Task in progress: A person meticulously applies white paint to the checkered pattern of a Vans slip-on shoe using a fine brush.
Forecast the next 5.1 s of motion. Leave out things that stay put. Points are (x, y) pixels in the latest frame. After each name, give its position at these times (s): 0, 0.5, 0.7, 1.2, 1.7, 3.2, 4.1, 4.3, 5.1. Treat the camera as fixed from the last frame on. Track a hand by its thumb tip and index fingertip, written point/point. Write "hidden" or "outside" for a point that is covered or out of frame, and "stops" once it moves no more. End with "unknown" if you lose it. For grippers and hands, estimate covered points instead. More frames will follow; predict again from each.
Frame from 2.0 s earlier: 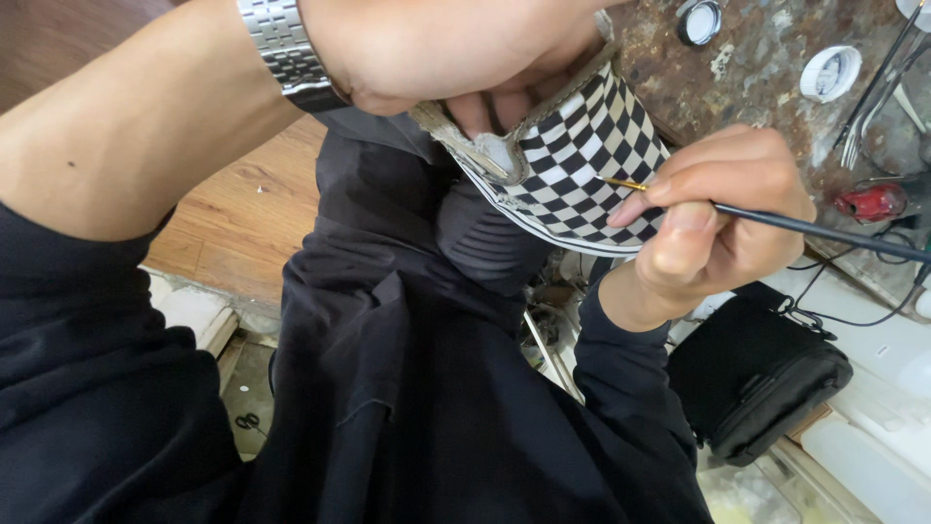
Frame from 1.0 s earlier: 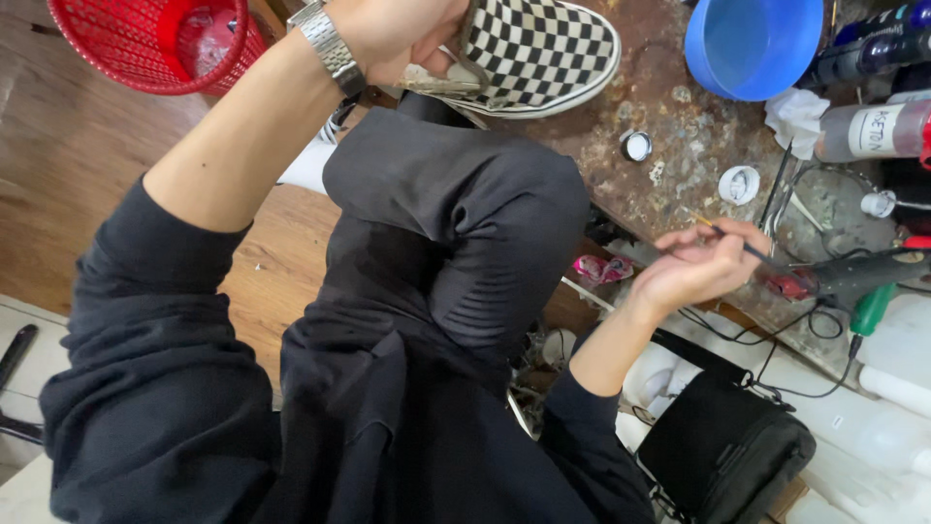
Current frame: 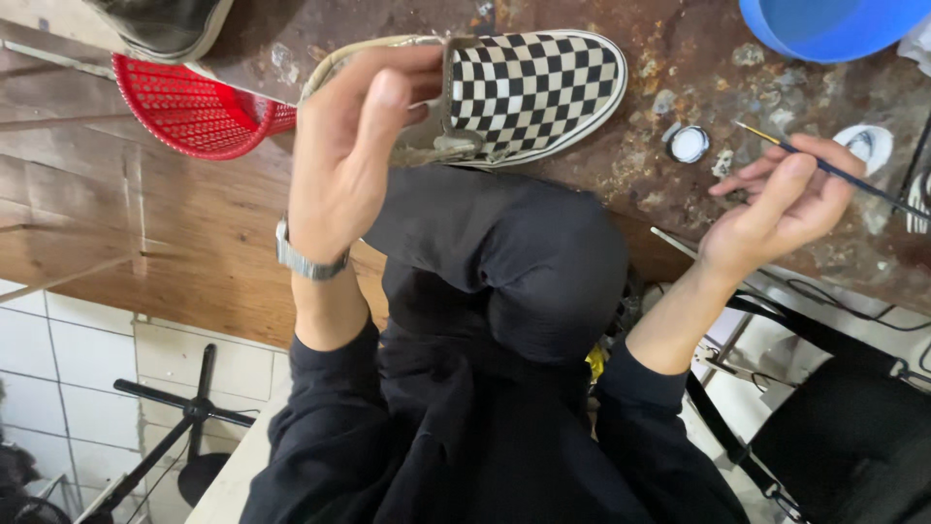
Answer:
checkered Vans slip-on shoe: (463, 99) (465, 97) (465, 97) (470, 90) (474, 72) (498, 97) (479, 268) (480, 282) (483, 266)
fine paintbrush with dark handle: (832, 170) (832, 168) (834, 173) (853, 190) (864, 197) (836, 184) (776, 405) (762, 410) (710, 391)
left hand: (391, 75)/(441, 57) (244, 157)/(219, 141) (339, 163)/(286, 99) (345, 129)/(243, 52) (350, 92)/(316, 38) (445, 179)/(381, 68) (387, 356)/(365, 219) (371, 354)/(369, 223) (377, 327)/(365, 188)
right hand: (808, 158)/(796, 141) (818, 165)/(798, 146) (821, 168)/(801, 146) (819, 178)/(803, 157) (807, 180)/(791, 159) (759, 166)/(739, 159) (748, 390)/(717, 377) (722, 390)/(679, 363) (640, 353)/(624, 338)

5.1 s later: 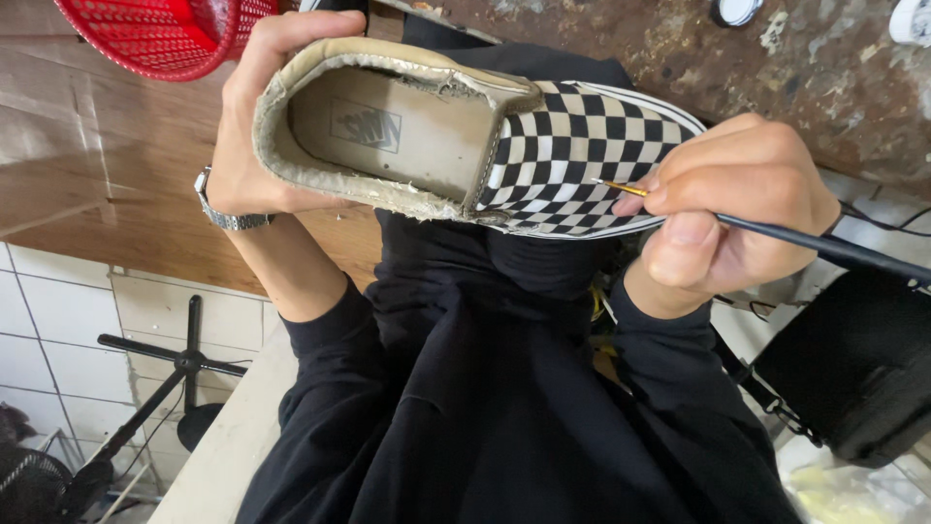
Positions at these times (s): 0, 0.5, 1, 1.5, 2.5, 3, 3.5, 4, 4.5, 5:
checkered Vans slip-on shoe: (487, 143) (487, 146) (486, 148) (485, 149) (484, 149) (484, 154) (472, 159) (477, 158) (478, 155) (480, 150)
fine paintbrush with dark handle: (778, 233) (768, 234) (761, 233) (762, 241) (759, 237) (823, 239) (887, 48) (895, 45) (823, 220) (772, 226)
left hand: (365, 205)/(341, 20) (369, 200)/(346, 27) (367, 201)/(344, 31) (366, 208)/(345, 33) (369, 202)/(345, 32) (358, 213)/(340, 38) (349, 200)/(342, 43) (353, 206)/(345, 43) (361, 207)/(346, 41) (360, 208)/(344, 31)
right hand: (692, 194)/(665, 191) (684, 204)/(658, 189) (680, 210)/(654, 188) (675, 218)/(649, 197) (680, 212)/(646, 194) (784, 225)/(748, 194) (821, 26)/(794, 18) (829, 24)/(814, 2) (768, 219)/(697, 198) (681, 203)/(654, 187)

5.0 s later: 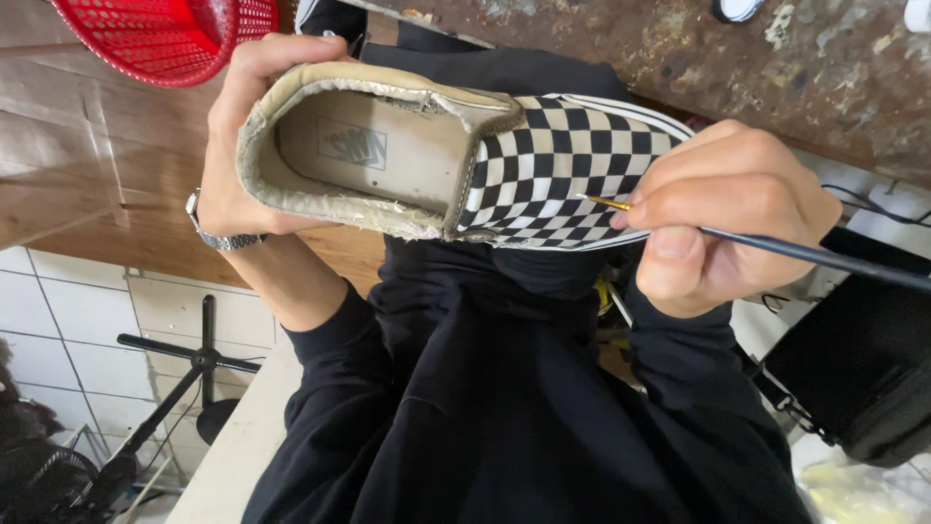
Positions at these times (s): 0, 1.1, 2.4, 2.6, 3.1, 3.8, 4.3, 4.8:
checkered Vans slip-on shoe: (468, 160) (466, 161) (468, 161) (468, 161) (467, 160) (466, 161) (466, 161) (460, 104)
fine paintbrush with dark handle: (768, 245) (760, 244) (759, 234) (759, 234) (757, 234) (756, 237) (756, 229) outside
left hand: (346, 224)/(323, 44) (350, 221)/(321, 46) (351, 223)/(319, 48) (355, 219)/(321, 51) (356, 215)/(321, 52) (351, 224)/(319, 50) (354, 222)/(317, 49) (358, 174)/(414, 70)
right hand: (670, 221)/(645, 201) (654, 214)/(635, 195) (665, 201)/(643, 188) (662, 206)/(641, 189) (661, 209)/(640, 191) (654, 213)/(635, 196) (661, 185)/(639, 189) (893, 163)/(843, 162)

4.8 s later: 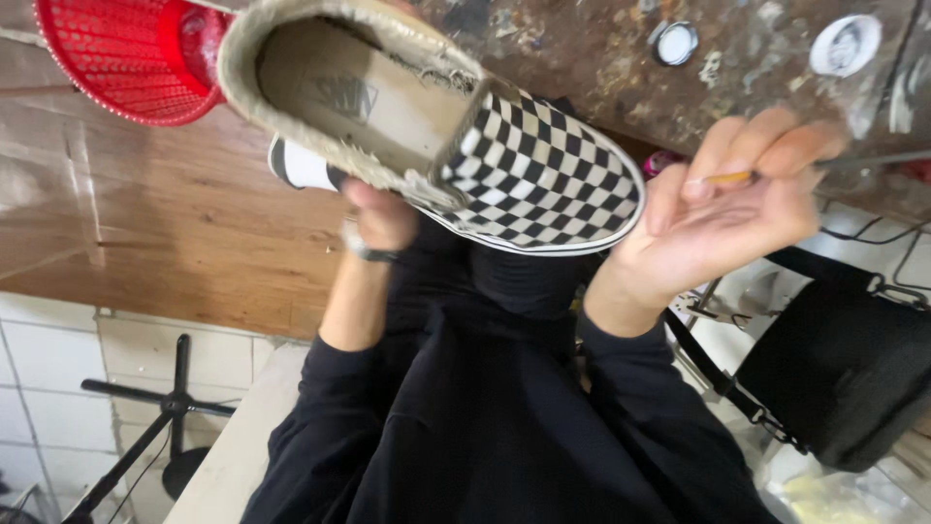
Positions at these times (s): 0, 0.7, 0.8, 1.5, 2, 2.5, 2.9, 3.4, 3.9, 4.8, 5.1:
checkered Vans slip-on shoe: (444, 134) (470, 101) (473, 98) (474, 107) (473, 114) stops
fine paintbrush with dark handle: (829, 164) (839, 52) (839, 49) (868, 164) (740, 232) (720, 244) (716, 242) stops
left hand: (350, 196)/(402, 105) (329, 123)/(398, 30) (332, 117)/(401, 28) (350, 110)/(421, 57) (346, 102)/(407, 39) (350, 102)/(409, 37) (352, 107)/(395, 42) (351, 103)/(400, 36) (353, 103)/(397, 35) stops
right hand: (793, 163)/(758, 165) (740, 40)/(721, 40) (738, 40)/(720, 39) (815, 135)/(785, 130) (668, 206)/(629, 202) (641, 211)/(608, 209) (639, 210)/(606, 207) (636, 212)/(601, 206) stops

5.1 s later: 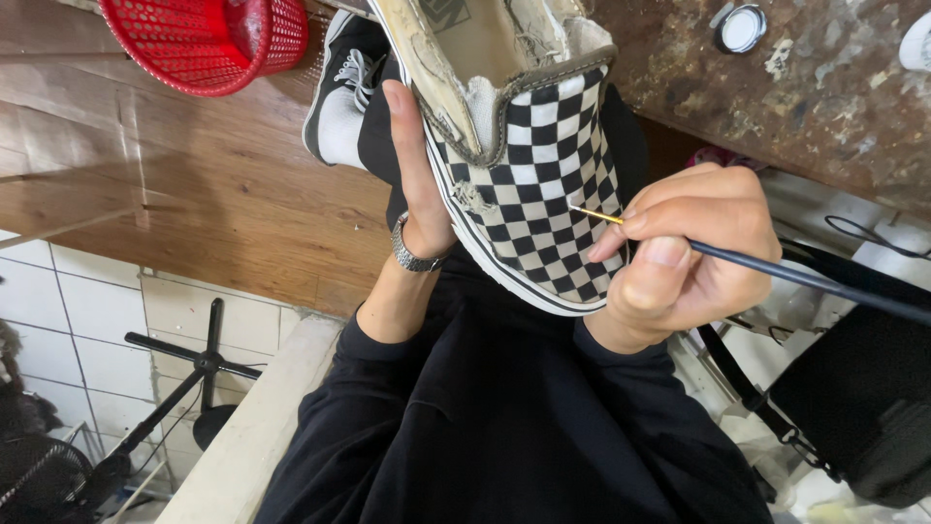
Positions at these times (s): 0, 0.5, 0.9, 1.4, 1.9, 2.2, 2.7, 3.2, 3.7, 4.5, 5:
fine paintbrush with dark handle: (759, 265) (761, 266) (760, 265) (910, 208) (925, 80) (913, 87) (792, 219) (766, 212) (770, 212) (913, 73) (890, 69)
left hand: (388, 91)/(431, 24) (387, 92)/(433, 22) (383, 88)/(438, 15) (390, 82)/(482, 62) (380, 88)/(411, 18) (389, 87)/(449, 84) (384, 95)/(403, 38) (385, 94)/(419, 33) (398, 117)/(389, 64) (382, 106)/(379, 61) (392, 79)/(460, 46)
right hand: (672, 224)/(636, 219) (673, 223)/(633, 216) (666, 226)/(631, 218) (875, 172)/(859, 162) (821, 47)/(795, 43) (830, 52)/(809, 43) (740, 193)/(690, 196) (700, 196)/(646, 197) (696, 195)/(636, 196) (826, 52)/(801, 42) (846, 46)/(824, 35)

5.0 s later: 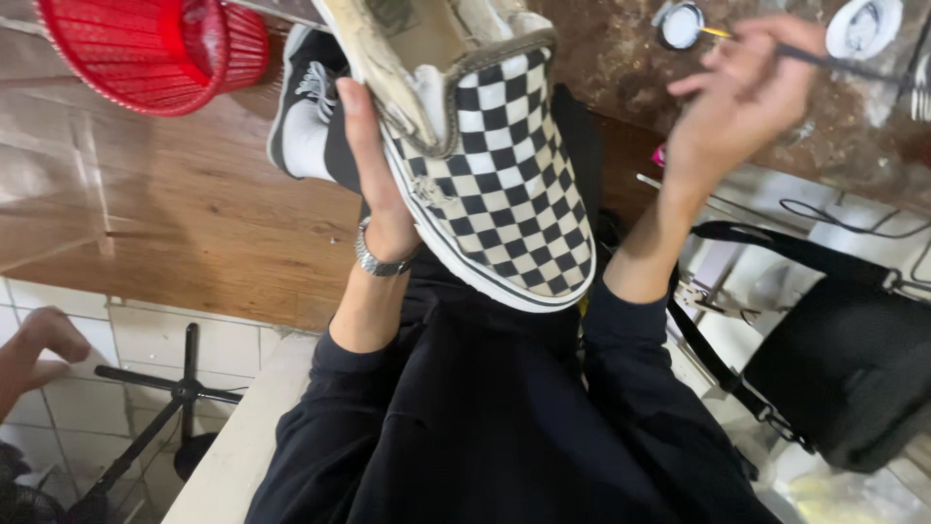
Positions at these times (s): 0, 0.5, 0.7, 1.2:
fine paintbrush with dark handle: (815, 58) (718, 187) (705, 186) (697, 188)
left hand: (344, 88)/(411, 53) (341, 96)/(370, 37) stops
right hand: (774, 38)/(754, 29) (674, 175)/(633, 181) (654, 179)/(611, 183) (643, 180)/(603, 185)

